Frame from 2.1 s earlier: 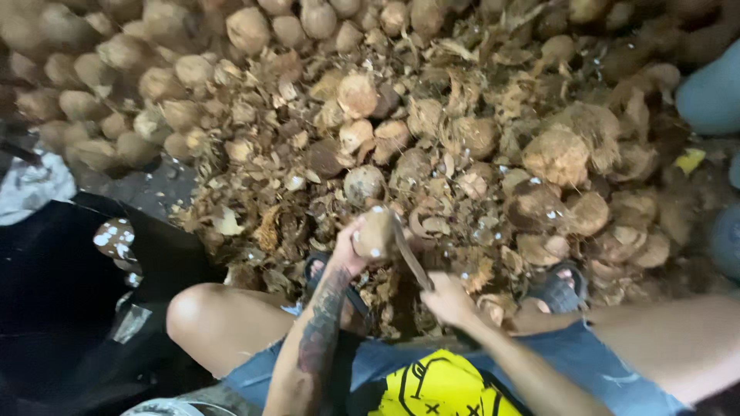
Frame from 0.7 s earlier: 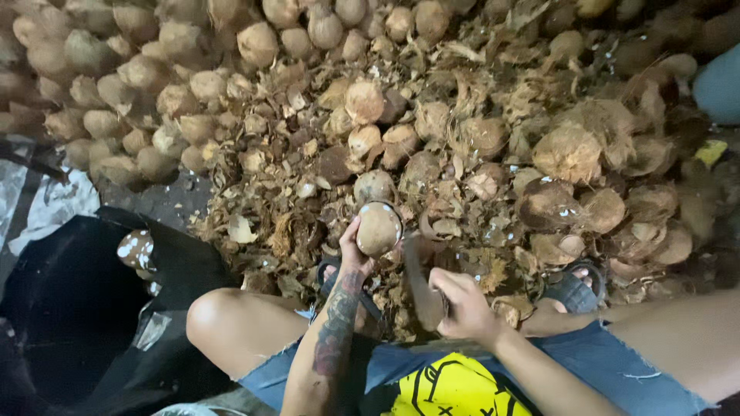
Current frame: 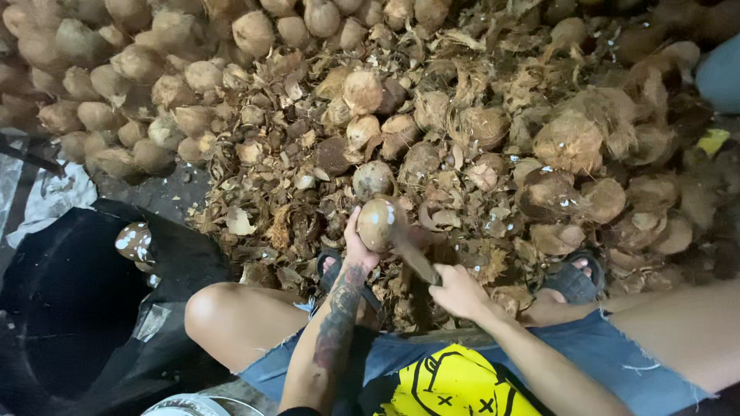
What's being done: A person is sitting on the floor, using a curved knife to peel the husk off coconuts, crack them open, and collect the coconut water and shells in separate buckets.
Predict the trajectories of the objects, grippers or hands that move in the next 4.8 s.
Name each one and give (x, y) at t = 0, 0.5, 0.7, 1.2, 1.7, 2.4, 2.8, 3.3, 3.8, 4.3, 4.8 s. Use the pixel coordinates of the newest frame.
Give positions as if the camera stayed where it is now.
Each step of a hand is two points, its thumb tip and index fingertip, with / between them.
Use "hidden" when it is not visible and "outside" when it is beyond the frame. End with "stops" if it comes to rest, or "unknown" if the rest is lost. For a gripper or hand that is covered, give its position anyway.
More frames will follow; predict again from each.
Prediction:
small shelled coconut with white spots: (378, 224) (385, 233) (383, 235) (379, 228) (380, 228) (383, 234) (414, 231) (425, 220) (127, 249) (187, 290) hidden
curved knife with black handle: (419, 261) (420, 308) (433, 259) (423, 261) (464, 218) (492, 185) (488, 197) hidden hidden hidden hidden
left hand: (359, 213)/(380, 215) (365, 212)/(385, 216) (365, 211)/(385, 215) (364, 206)/(383, 213) (360, 208)/(380, 213) (365, 209)/(385, 213) (397, 208)/(400, 214) (138, 249)/(140, 241) (139, 336)/(147, 348) (138, 342)/(153, 350) (133, 349)/(147, 355)
right hand: (435, 297)/(435, 291) (439, 295)/(438, 290) (441, 298)/(443, 285) (437, 303)/(435, 276) (451, 260)/(463, 255) (471, 219)/(498, 206) (413, 215)/(420, 208) (429, 197)/(420, 206) (151, 270)/(108, 232) (194, 293)/(184, 296) (179, 307)/(183, 296)

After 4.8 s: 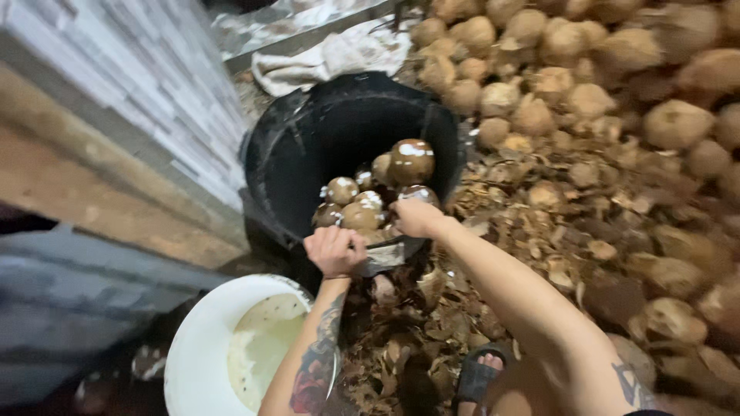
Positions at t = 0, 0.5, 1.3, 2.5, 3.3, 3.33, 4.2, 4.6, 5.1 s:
large round fibrous coconut: (626, 358) (626, 358) (626, 358) (612, 335) (664, 403) (655, 408) outside outside outside
left hand: (352, 233)/(351, 248) (247, 299)/(248, 310) (560, 153)/(530, 144) (619, 351)/(571, 302) (635, 347)/(647, 371) (630, 352)/(642, 377) (610, 380)/(617, 398) (606, 380)/(613, 398) (622, 382)/(619, 398)
right hand: (385, 233)/(392, 226) (548, 304)/(547, 308) outside outside outside outside outside outside outside

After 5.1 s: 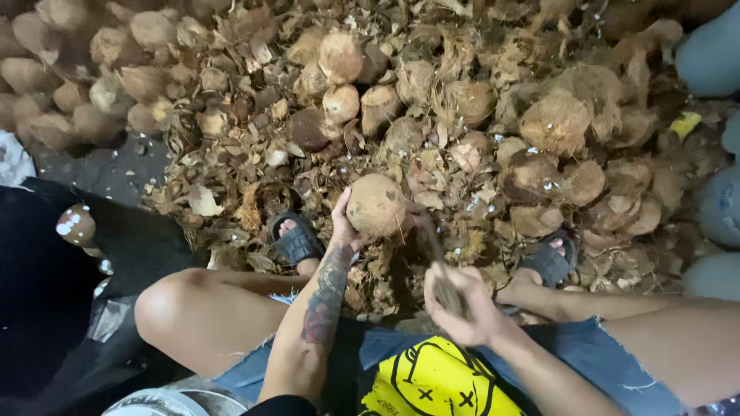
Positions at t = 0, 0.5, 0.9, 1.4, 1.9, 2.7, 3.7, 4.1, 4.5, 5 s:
curved knife with black handle: (442, 274) (438, 273) (418, 246) (425, 245) (422, 249) (436, 319) (448, 322) (405, 274) (422, 233) (422, 240)
large round fibrous coconut: (376, 206) (377, 209) (373, 205) (372, 208) (368, 205) (371, 213) (369, 209) (366, 210) (359, 206) (358, 205)
left hand: (348, 192)/(371, 192) (352, 193)/(369, 194) (347, 192)/(367, 192) (343, 194)/(362, 193) (343, 194)/(363, 193) (342, 201)/(363, 197) (338, 194)/(360, 192) (340, 198)/(360, 195) (327, 192)/(357, 193) (324, 195)/(356, 192)
right hand: (428, 307)/(430, 311) (427, 311)/(434, 315) (426, 296)/(430, 295) (428, 292)/(432, 292) (428, 299)/(430, 297) (420, 311)/(426, 314) (415, 298)/(419, 294) (410, 313)/(416, 304) (424, 281)/(429, 289) (429, 282)/(434, 283)

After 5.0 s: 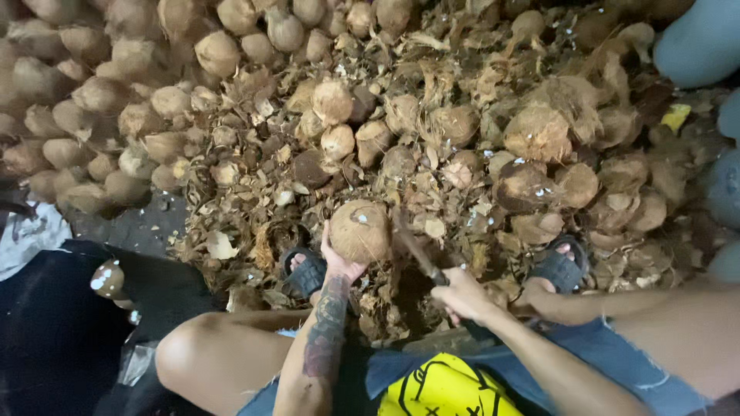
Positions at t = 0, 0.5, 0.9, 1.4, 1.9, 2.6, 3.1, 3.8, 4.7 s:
curved knife with black handle: (424, 259) (427, 252) (412, 255) (412, 318) (441, 304) (411, 264) (509, 321) (418, 268) (421, 257)
left hand: (327, 224)/(357, 219) (328, 225)/(359, 220) (332, 225)/(361, 222) (338, 221)/(363, 221) (342, 225)/(366, 224) (335, 228)/(365, 220) (328, 227)/(354, 219) (331, 220)/(354, 212) (345, 221)/(365, 215)
right hand: (435, 299)/(441, 300) (438, 298)/(442, 303) (426, 307)/(427, 302) (430, 336)/(430, 314) (427, 308)/(434, 317) (430, 309)/(431, 317) (432, 318)/(431, 322) (414, 334)/(417, 329) (420, 317)/(429, 324)

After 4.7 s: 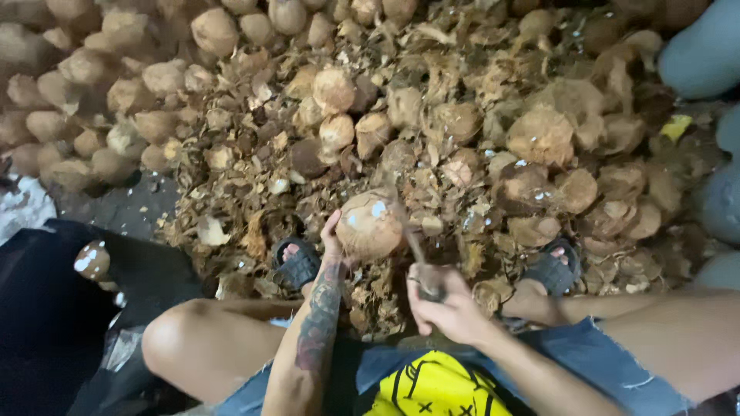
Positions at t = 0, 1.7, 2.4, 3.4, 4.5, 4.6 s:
right hand: (415, 314)/(423, 322) (417, 296)/(423, 298) (428, 302)/(431, 308) (413, 297)/(420, 295) (410, 300)/(415, 292) (414, 303)/(422, 314)

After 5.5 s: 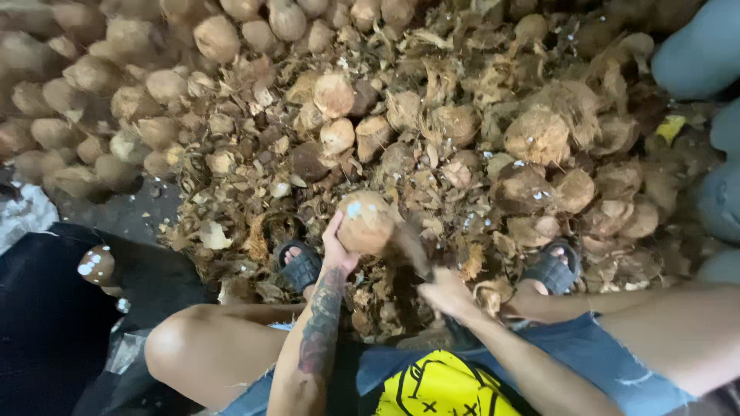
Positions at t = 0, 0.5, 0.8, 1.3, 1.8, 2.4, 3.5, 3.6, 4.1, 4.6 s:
curved knife with black handle: (415, 254) (418, 263) (407, 250) (399, 261) (447, 279) (426, 262) (429, 262) (417, 255) (398, 265) (419, 265)
large round fibrous coconut: (364, 222) (370, 223) (370, 219) (374, 220) (367, 220) (376, 233) (382, 238) (378, 228) (375, 233) (371, 226)
left hand: (341, 214)/(360, 212) (348, 213)/(366, 214) (347, 214)/(363, 212) (347, 215)/(365, 207) (339, 215)/(362, 211) (357, 218)/(368, 215) (371, 228)/(378, 218) (363, 222)/(374, 215) (354, 216)/(375, 214) (347, 219)/(366, 213)
right hand: (422, 299)/(427, 304) (426, 299)/(431, 298) (423, 304)/(422, 303) (400, 316)/(408, 316) (430, 293)/(437, 306) (433, 299)/(438, 308) (445, 299)/(443, 299) (436, 302)/(429, 297) (417, 323)/(415, 318) (442, 295)/(436, 304)

